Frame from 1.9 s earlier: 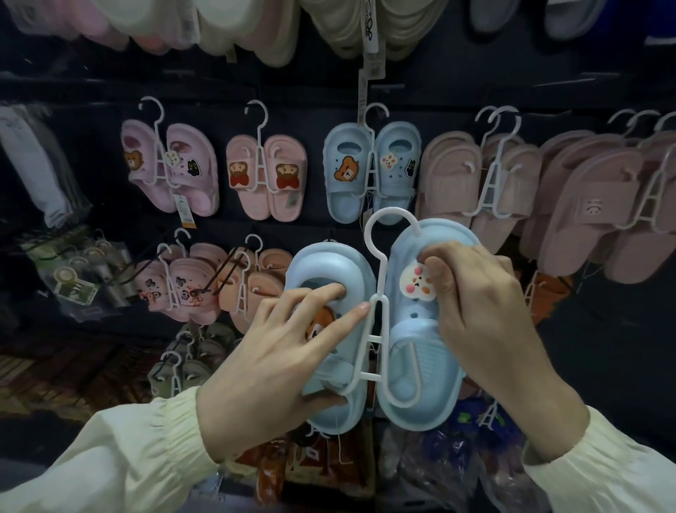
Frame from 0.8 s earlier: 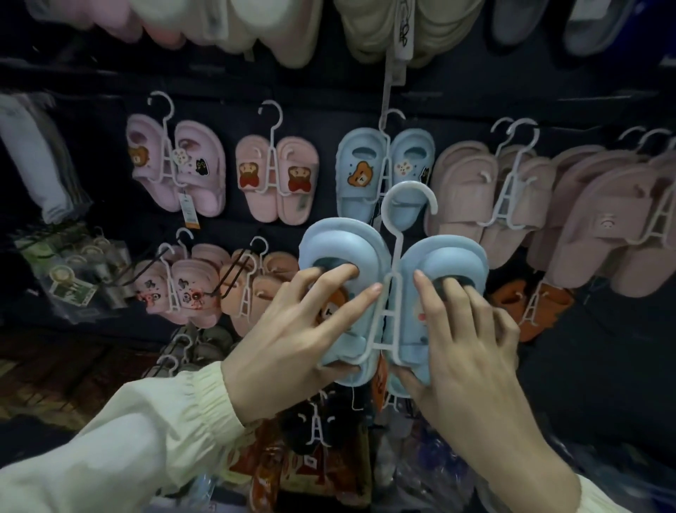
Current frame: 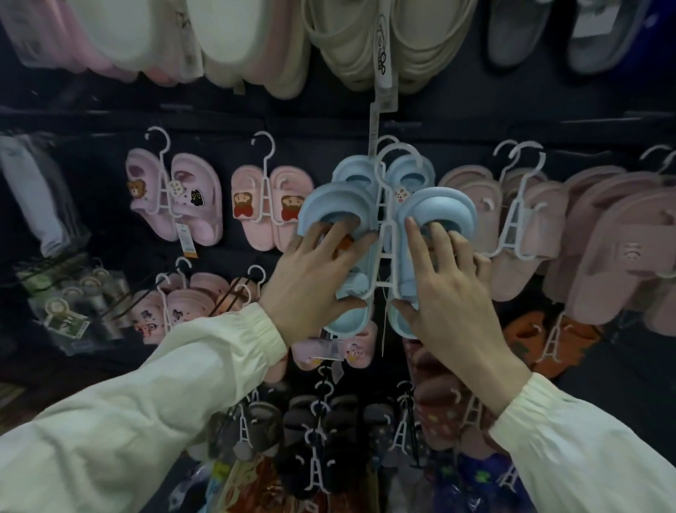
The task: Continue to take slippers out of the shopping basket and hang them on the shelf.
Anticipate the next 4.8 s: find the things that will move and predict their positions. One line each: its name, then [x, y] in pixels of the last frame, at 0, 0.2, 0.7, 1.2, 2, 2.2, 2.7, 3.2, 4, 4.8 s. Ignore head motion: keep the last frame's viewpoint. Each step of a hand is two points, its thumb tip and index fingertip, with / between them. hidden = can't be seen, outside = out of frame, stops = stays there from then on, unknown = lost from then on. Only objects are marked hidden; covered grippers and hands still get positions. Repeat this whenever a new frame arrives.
blue slipper with bear charm: [338, 254] [339, 250] [345, 227] [343, 217] [350, 221] [356, 220] [358, 216] [358, 216] hidden hidden
blue slipper with bunny charm: [433, 259] [426, 251] [416, 228] [408, 219] [410, 223] [415, 219] [413, 216] [413, 216] hidden hidden
white plastic slipper hanger: [386, 238] [384, 234] [380, 214] [375, 205] [381, 206] [387, 203] [387, 203] [387, 203] hidden hidden
left hand: [359, 307]/[365, 233] [360, 294]/[365, 228] [361, 267]/[365, 215] [362, 255]/[363, 205] [364, 259]/[364, 210] [362, 268]/[361, 216] [317, 331]/[311, 279] [261, 444]/[251, 391] outside outside
right hand: [400, 304]/[421, 225] [400, 289]/[413, 218] [399, 259]/[399, 204] [394, 244]/[393, 196] [399, 264]/[403, 214] [393, 273]/[400, 219] [335, 341]/[345, 286] [278, 458]/[283, 398] outside outside

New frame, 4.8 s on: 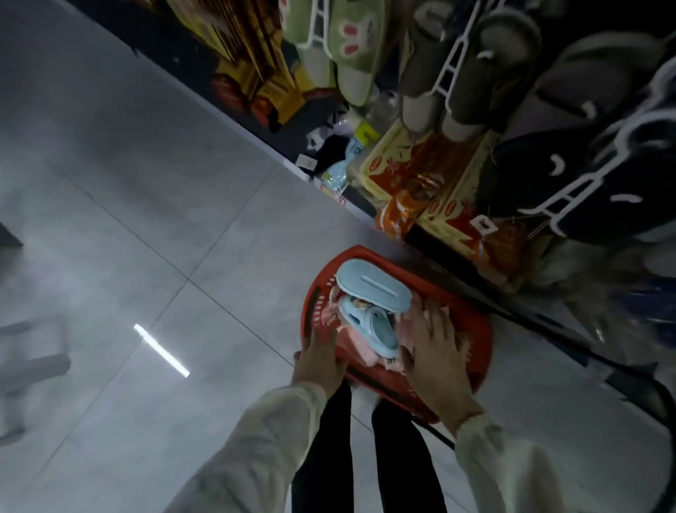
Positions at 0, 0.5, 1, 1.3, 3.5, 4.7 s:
blue slipper with bear charm: [369, 326] [369, 326] [367, 325] [362, 331] [324, 320] [312, 330]
blue slipper with bunny charm: [373, 286] [373, 286] [365, 283] [361, 286] [366, 326] [356, 329]
white plastic slipper hanger: hidden hidden hidden hidden [378, 291] [395, 310]
left hand: [344, 358]/[338, 323] [358, 341]/[372, 318] [367, 337]/[372, 315] [359, 349]/[357, 342] [363, 338]/[362, 303] [338, 336]/[349, 304]
right hand: [399, 357]/[418, 302] [391, 309]/[408, 279] [376, 299]/[394, 279] [369, 304]/[380, 288] [352, 359]/[346, 356] [389, 325]/[393, 305]

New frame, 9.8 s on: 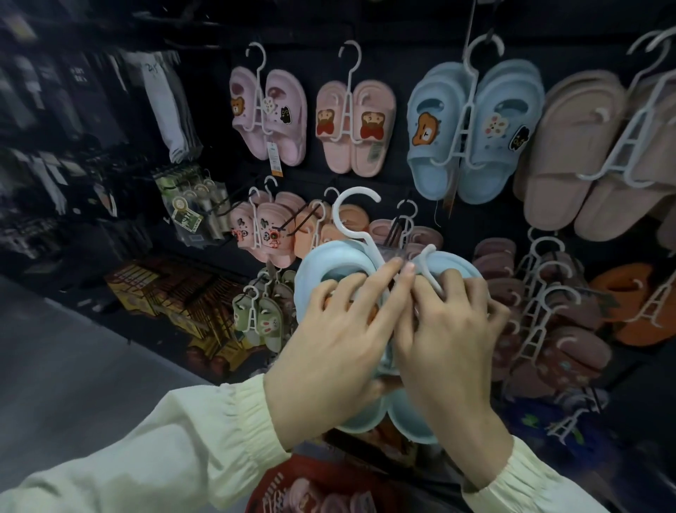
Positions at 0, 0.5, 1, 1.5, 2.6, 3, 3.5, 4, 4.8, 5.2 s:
blue slipper with bear charm: [343, 333] [336, 357] [346, 376] [357, 374] [352, 302] [370, 270] [421, 198] [424, 158] [425, 148] [426, 145]
blue slipper with bunny charm: [428, 344] [423, 372] [457, 381] [463, 344] [475, 314] [482, 282] [524, 191] [513, 157] [501, 149] [504, 146]
white plastic slipper hanger: [386, 277] [385, 314] [398, 338] [417, 357] [414, 286] [433, 257] [468, 169] [471, 131] [464, 129] [465, 126]
left hand: [412, 379]/[400, 267] [386, 389]/[390, 270] [382, 427]/[425, 339] [377, 445]/[436, 407] [375, 382]/[417, 317] [388, 346]/[430, 300] [415, 251]/[459, 201] [426, 199]/[464, 132] [421, 189]/[452, 136] [429, 191]/[451, 139]
right hand: [410, 289]/[407, 290] [416, 298]/[407, 275] [496, 250]/[440, 277] [495, 214]/[445, 259] [449, 341]/[464, 290] [432, 353]/[470, 256] [467, 256]/[523, 171] [464, 210]/[515, 127] [468, 188]/[488, 134] [475, 182]/[500, 127]

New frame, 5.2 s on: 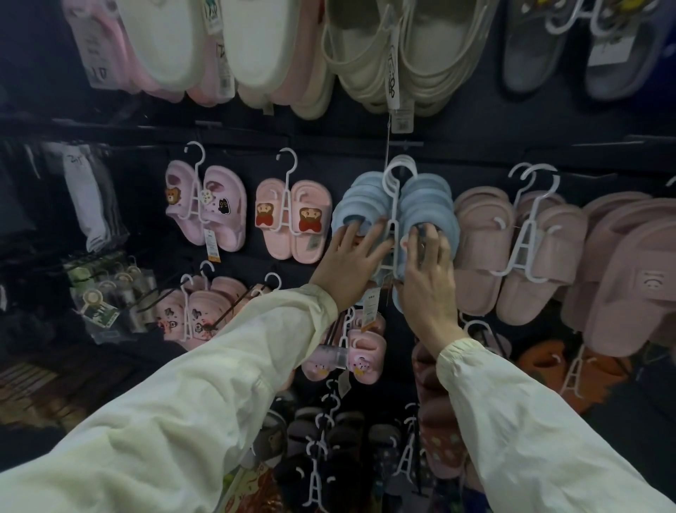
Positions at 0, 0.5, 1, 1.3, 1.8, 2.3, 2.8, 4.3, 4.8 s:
left hand: [366, 288]/[382, 241] [362, 263]/[383, 234] [351, 318]/[355, 269] [327, 347]/[333, 293] [285, 405]/[287, 346] [231, 492]/[234, 435] outside outside outside
right hand: [407, 279]/[422, 233] [405, 298]/[413, 242] [392, 319]/[400, 263] [358, 351]/[368, 297] [296, 414]/[300, 353] [261, 505]/[261, 442] outside outside outside

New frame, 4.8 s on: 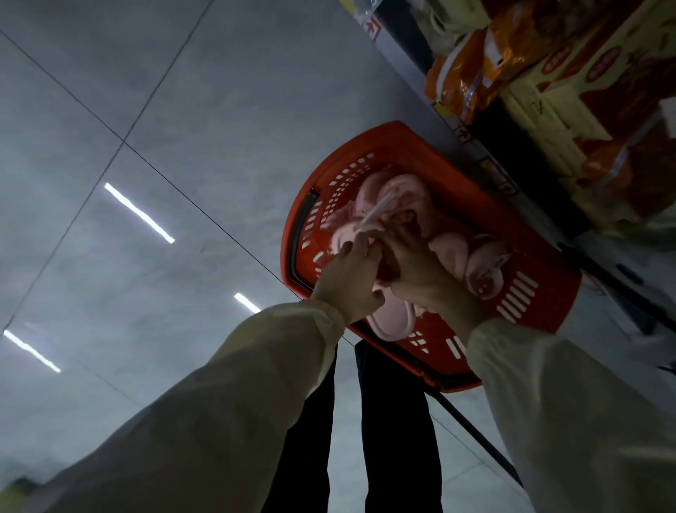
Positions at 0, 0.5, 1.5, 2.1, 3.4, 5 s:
pink slipper with girl picture: [386, 296] [418, 328] [427, 364] [433, 382] [480, 328] [354, 298]
pink slipper with girl picture: [401, 206] [401, 206] [414, 217] [400, 230] [382, 309] [284, 282]
left hand: [379, 293]/[379, 243] [423, 339]/[410, 287] [408, 247]/[421, 229] [407, 269]/[415, 249] [365, 323]/[390, 262] [348, 312]/[340, 260]
right hand: [375, 277]/[370, 228] [416, 347]/[419, 290] [441, 377]/[426, 315] [424, 407]/[441, 338] [503, 321]/[517, 286] [379, 232]/[368, 209]

